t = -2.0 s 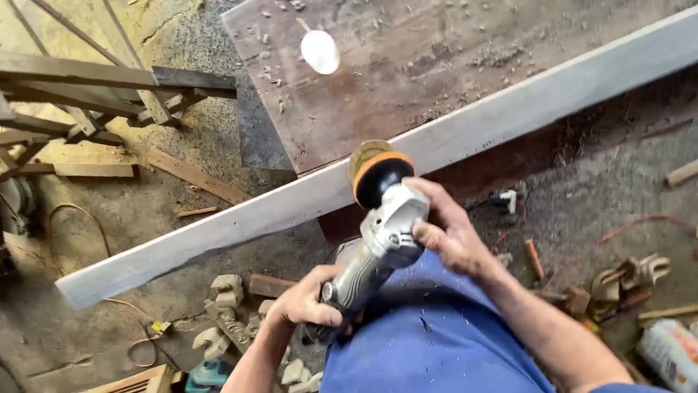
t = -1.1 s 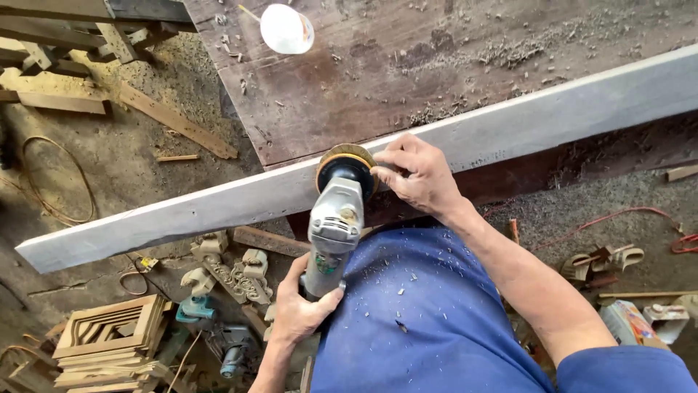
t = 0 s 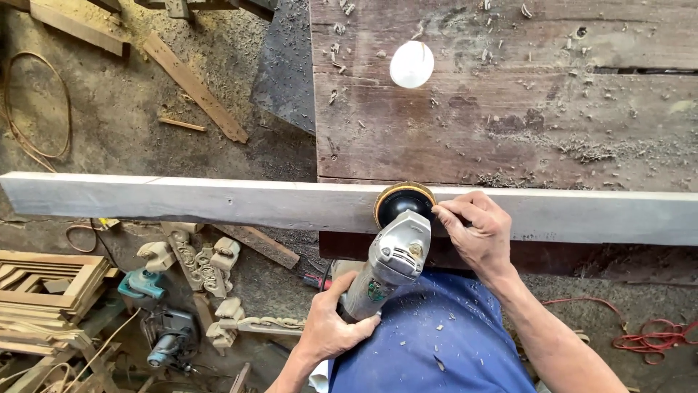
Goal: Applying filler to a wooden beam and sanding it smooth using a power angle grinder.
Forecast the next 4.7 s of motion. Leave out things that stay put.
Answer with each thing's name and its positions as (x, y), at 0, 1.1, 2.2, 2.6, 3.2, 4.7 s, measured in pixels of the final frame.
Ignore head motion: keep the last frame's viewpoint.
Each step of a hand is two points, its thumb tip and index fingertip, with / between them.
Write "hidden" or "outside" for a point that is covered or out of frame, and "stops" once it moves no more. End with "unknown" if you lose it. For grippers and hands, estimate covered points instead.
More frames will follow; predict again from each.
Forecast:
silver angle grinder with orange-rimmed pad: (393, 257) (394, 255) (393, 254) (394, 253) (401, 255) (426, 295)
left hand: (377, 318)/(367, 276) (377, 318)/(368, 279) (377, 315)/(366, 276) (376, 315)/(367, 275) (380, 315)/(357, 276) (379, 333)/(389, 282)
right hand: (435, 210)/(438, 206) (436, 207)/(441, 207) (437, 205)/(440, 205) (437, 204)/(439, 204) (435, 206)/(433, 193) (520, 274)/(514, 267)

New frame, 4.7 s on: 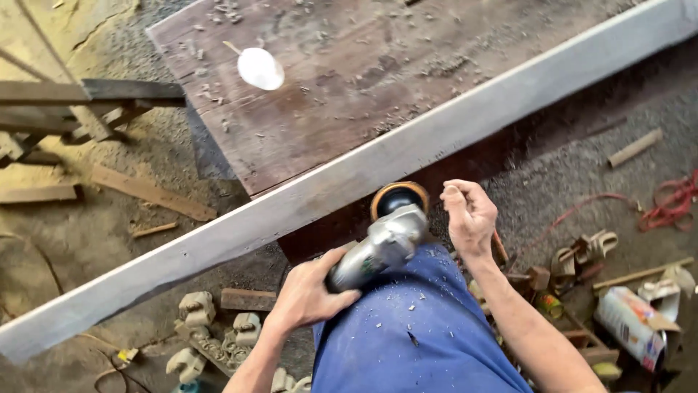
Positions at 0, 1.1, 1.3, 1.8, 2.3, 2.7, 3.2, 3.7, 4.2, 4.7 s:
silver angle grinder with orange-rimmed pad: (384, 245) (408, 222) (409, 222) (406, 226) (416, 265) (423, 293) outside outside outside outside
left hand: (357, 296)/(350, 251) (392, 254)/(370, 231) (394, 256)/(372, 231) (395, 259)/(376, 241) (385, 318)/(382, 288) (384, 344)/(391, 306) outside outside outside outside
right hand: (450, 186)/(446, 184) (432, 184)/(421, 188) (433, 183)/(421, 189) (425, 182)/(422, 190) (480, 244)/(463, 220) (480, 339)/(470, 302) outside outside outside outside

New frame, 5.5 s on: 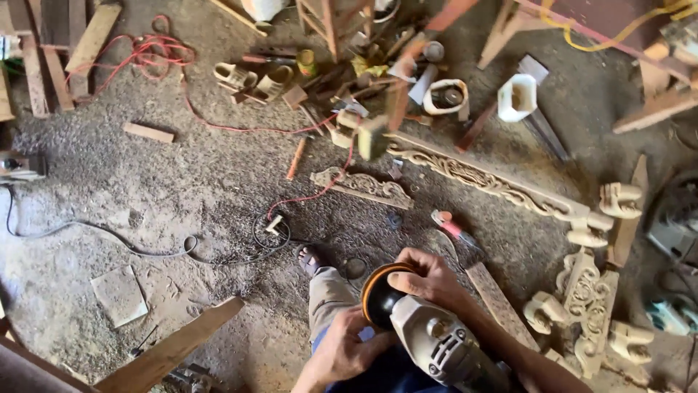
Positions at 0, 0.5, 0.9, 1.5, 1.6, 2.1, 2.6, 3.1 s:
silver angle grinder with orange-rimmed pad: (436, 341) (295, 292) (253, 280) (292, 285) (294, 289) (353, 275) (260, 318) (309, 367)
left hand: (401, 334)/(403, 325) (226, 283)/(249, 279) (205, 266)/(215, 266) (237, 275)/(254, 253) (238, 264)/(245, 269) (294, 288)/(299, 282) (213, 374)/(221, 373) (266, 371)/(261, 370)
right hand: (390, 281)/(402, 282) (289, 237)/(290, 236) (232, 217)/(242, 224) (273, 232)/(261, 223) (276, 233)/(271, 227) (338, 257)/(328, 247) (313, 327)/(306, 304) outside/(322, 374)

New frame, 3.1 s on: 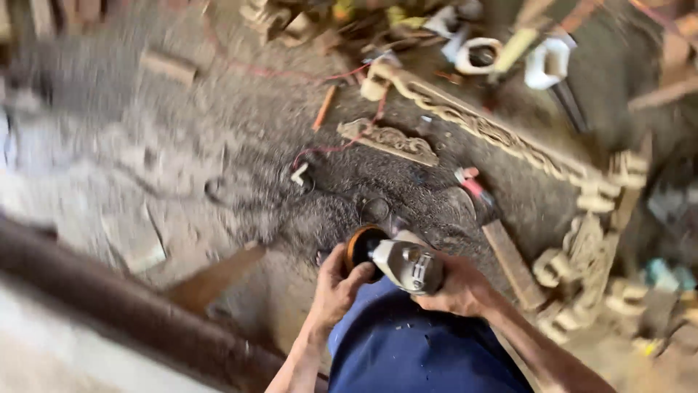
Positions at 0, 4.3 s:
silver angle grinder with orange-rimmed pad: (406, 265) (510, 207)
left hand: (369, 264)/(360, 266) (437, 386)/(425, 373)
right hand: (415, 301)/(412, 277) (509, 223)/(513, 225)

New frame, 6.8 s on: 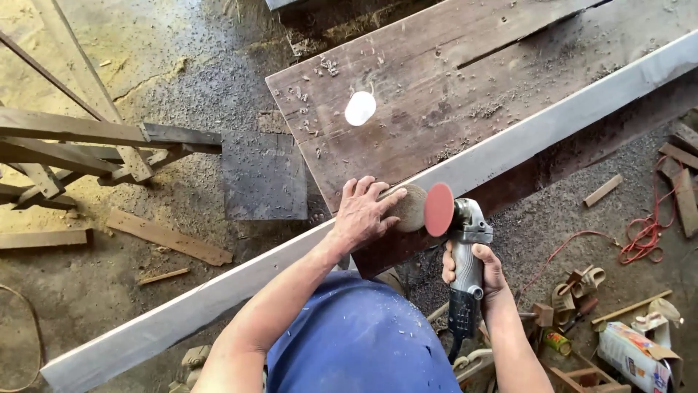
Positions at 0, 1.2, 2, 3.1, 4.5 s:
silver angle grinder with orange-rimmed pad: (467, 262) (461, 264) (448, 273) (448, 261) (449, 267)
red sanding disc with yellowish back: (438, 210) (435, 213) (419, 219) (420, 206) (423, 211)
right hand: (473, 249)/(446, 248) (467, 252)/(440, 252) (452, 260)/(426, 260) (452, 246)/(430, 249) (450, 251)/(430, 258)

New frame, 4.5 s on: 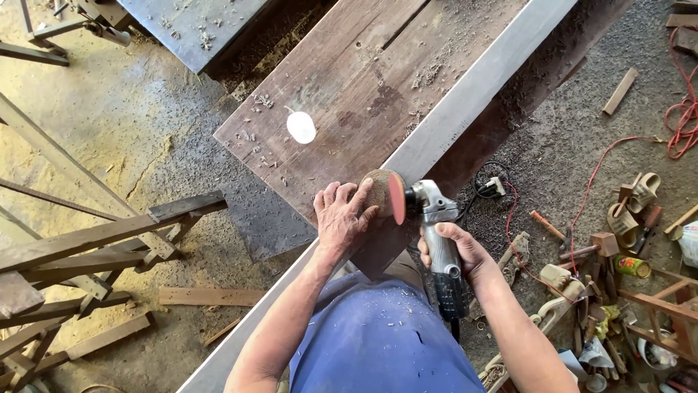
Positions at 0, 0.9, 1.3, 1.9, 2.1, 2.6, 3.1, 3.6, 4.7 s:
silver angle grinder with orange-rimmed pad: (441, 242) (440, 247) (471, 245) (545, 276) (497, 267) (300, 325) (454, 178) (319, 282) (273, 343)
worn brown sanding disc: (381, 193) (379, 193) (368, 191) (452, 249) (419, 261) stops
left hand: (377, 210)/(370, 182) (377, 210)/(370, 182) (375, 212)/(364, 183) (421, 286)/(428, 271) (393, 315)/(399, 307) (214, 354)/(200, 356) (214, 356)/(209, 358) (214, 354)/(212, 354) outside
right hand: (435, 227)/(421, 240) (435, 235)/(420, 242) (444, 255)/(460, 236) (520, 283)/(536, 275) (473, 292)/(492, 267) (316, 346)/(327, 310) (433, 192)/(442, 181) (314, 317)/(343, 276) (266, 375)/(289, 339)

